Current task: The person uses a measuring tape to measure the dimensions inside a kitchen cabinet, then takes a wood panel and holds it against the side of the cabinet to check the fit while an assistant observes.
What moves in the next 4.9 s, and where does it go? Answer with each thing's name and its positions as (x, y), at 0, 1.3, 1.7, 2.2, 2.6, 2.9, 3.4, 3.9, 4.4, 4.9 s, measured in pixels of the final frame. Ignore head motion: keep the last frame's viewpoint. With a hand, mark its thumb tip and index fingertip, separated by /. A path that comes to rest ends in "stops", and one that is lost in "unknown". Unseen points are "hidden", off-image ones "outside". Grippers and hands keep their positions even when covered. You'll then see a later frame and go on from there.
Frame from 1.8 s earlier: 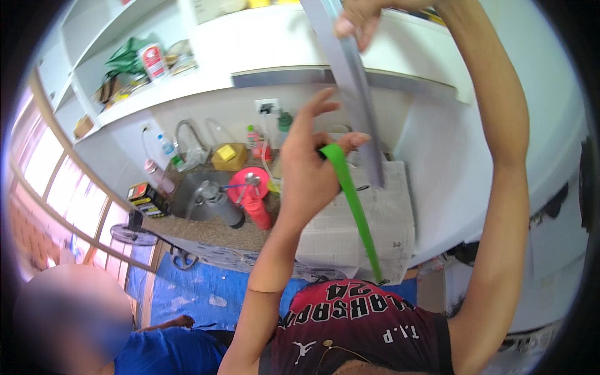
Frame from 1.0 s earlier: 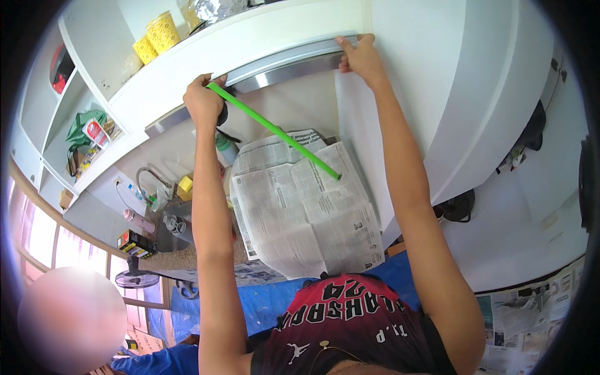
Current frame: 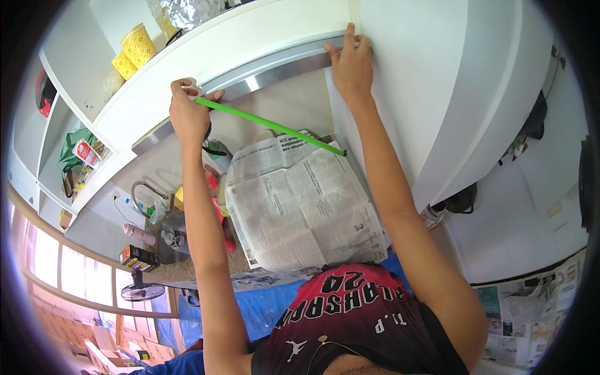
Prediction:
black tape measure with green blade: (206, 128) (212, 24) (244, 11) outside outside outside outside (351, 70) (410, 124) (426, 148)
left hand: (220, 89)/(189, 86) outside outside outside outside outside outside (346, 13)/(356, 16) (401, 111)/(410, 97) (328, 12)/outside
right hand: (327, 45)/(352, 27) (341, 50)/(338, 52) (353, 39)/(351, 35) (364, 40)/(364, 44) (356, 26)/(355, 26) (354, 13)/(355, 14) (317, 20)/(322, 10) (333, 98)/(371, 54) (385, 121)/(402, 97) (396, 148)/(413, 118)

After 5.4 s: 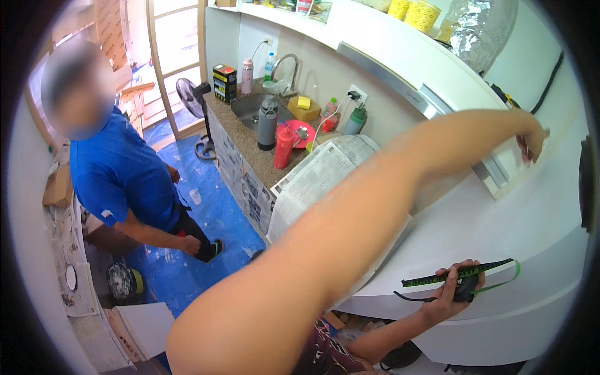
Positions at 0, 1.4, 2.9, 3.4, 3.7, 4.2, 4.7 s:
black tape measure with green blade: (465, 286) (449, 245) (457, 332) (479, 349) outside outside (557, 308)
left hand: (533, 159)/(531, 156) outside/(359, 8) (458, 144)/(461, 147) (523, 74)/(526, 73) (526, 105)/(532, 104) (522, 148)/(524, 143) (525, 132)/(526, 125)
right hand: (458, 270)/(475, 264) (437, 230)/(462, 221) (447, 312)/(475, 313) outside outside unknown

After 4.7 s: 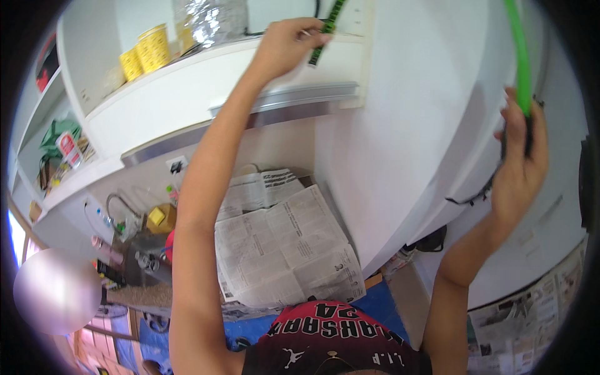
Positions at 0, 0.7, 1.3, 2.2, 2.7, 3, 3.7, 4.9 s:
black tape measure with green blade: (518, 136) (451, 94) (439, 92) (437, 99) (431, 99) (428, 101) (411, 116) (414, 142)
left hand: (328, 38)/(321, 30) (369, 54)/(358, 41) (370, 63)/(362, 45) (368, 60)/(362, 43) (367, 60)/(358, 29) (368, 63)/(361, 28) (369, 62)/(362, 28) (366, 62)/(358, 25)
right hand: (514, 105)/(512, 95) (435, 77)/(451, 79) (423, 78)/(440, 77) (422, 84)/(439, 85) (418, 86)/(435, 85) (417, 89)/(434, 89) (399, 101)/(415, 103) (400, 126)/(418, 123)

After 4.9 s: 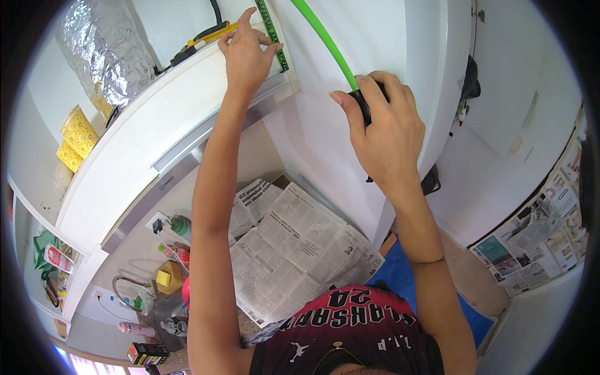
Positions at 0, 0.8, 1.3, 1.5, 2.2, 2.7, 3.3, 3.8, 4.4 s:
black tape measure with green blade: (364, 105) (365, 108) (366, 109) (364, 110) (373, 110) (371, 110) (370, 111) (376, 111) (380, 110)
right hand: (339, 96)/(359, 84) (343, 100)/(359, 91) (344, 101)/(361, 91) (343, 100)/(360, 91) (348, 99)/(364, 89) (347, 100)/(364, 88) (346, 100)/(364, 89) (348, 101)/(367, 89) (351, 102)/(368, 89)

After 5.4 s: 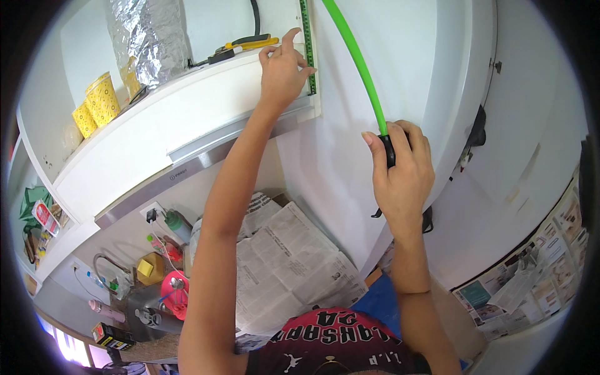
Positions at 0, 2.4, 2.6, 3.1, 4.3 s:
black tape measure with green blade: (388, 150) (391, 156) (394, 156) (403, 154) (405, 165)
right hand: (370, 136)/(386, 128) (372, 141)/(389, 131) (373, 140)/(389, 131) (376, 140)/(392, 133) (379, 151)/(395, 143)

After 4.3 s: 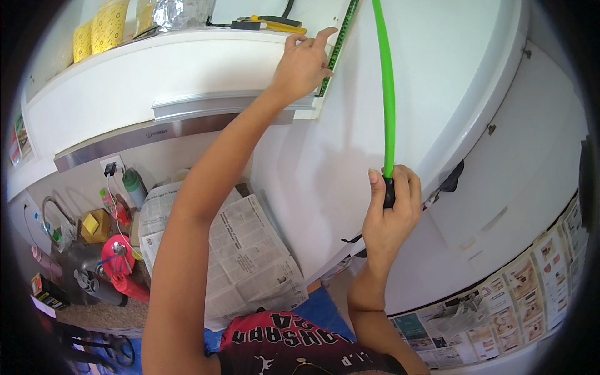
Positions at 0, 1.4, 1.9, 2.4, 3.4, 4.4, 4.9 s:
black tape measure with green blade: (389, 192) (383, 193) (369, 187) (365, 189) (401, 215) (400, 228) (408, 287)
left hand: (329, 70)/(334, 32) (331, 75)/(336, 43) (327, 73)/(328, 38) (327, 73)/(325, 27) (340, 70)/(334, 29) (328, 77)/(324, 73) (310, 138)/(312, 135)
right hand: (372, 173)/(387, 169) (373, 177)/(387, 172) (369, 176)/(382, 170) (370, 182)/(382, 176) (405, 212)/(417, 203) (403, 229)/(414, 219) (404, 286)/(405, 269)

